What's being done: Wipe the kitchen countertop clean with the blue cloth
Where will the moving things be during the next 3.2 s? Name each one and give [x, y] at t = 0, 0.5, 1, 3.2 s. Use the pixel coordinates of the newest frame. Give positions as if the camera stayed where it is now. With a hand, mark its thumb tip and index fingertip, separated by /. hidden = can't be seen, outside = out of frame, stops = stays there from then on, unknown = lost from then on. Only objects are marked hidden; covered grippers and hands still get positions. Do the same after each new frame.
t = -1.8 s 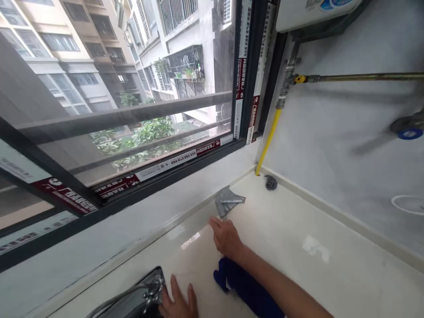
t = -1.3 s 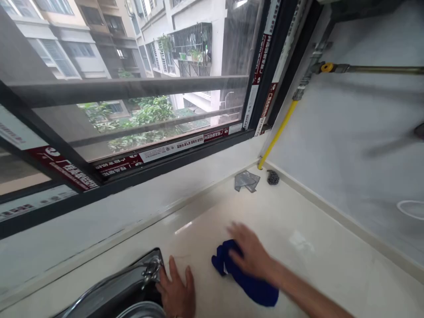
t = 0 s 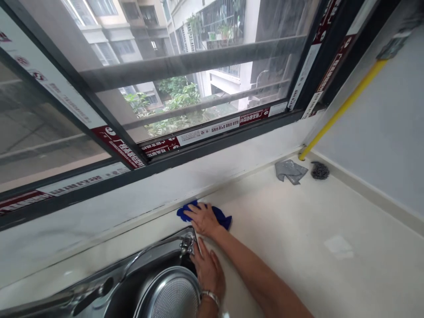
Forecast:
blue cloth: [205, 215] [232, 247] outside hidden
left hand: [209, 250]/[200, 241] [202, 253]/[194, 240] [218, 266]/[211, 249] outside
right hand: [195, 220]/[187, 210] [221, 243]/[212, 232] outside unknown

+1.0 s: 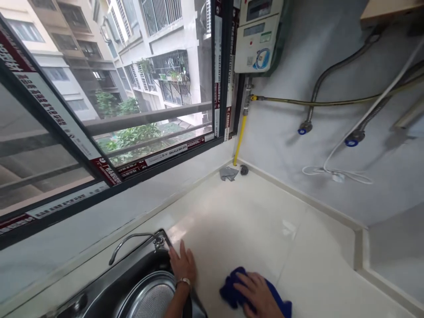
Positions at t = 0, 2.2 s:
blue cloth: [253, 294] [329, 296]
left hand: [185, 250]/[179, 244] [270, 241]/[261, 234]
right hand: [249, 306]/[233, 288] [336, 285]/[326, 278]

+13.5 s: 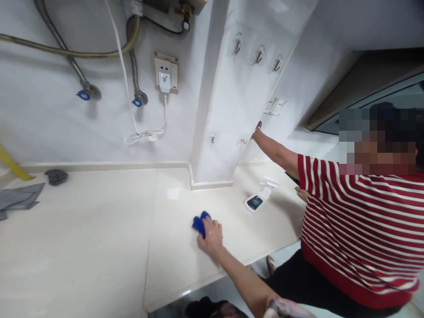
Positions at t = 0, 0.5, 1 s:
blue cloth: [202, 224] [229, 228] [120, 257]
right hand: [203, 238]/[204, 222] [226, 230]/[229, 222] [122, 274]/[120, 252]

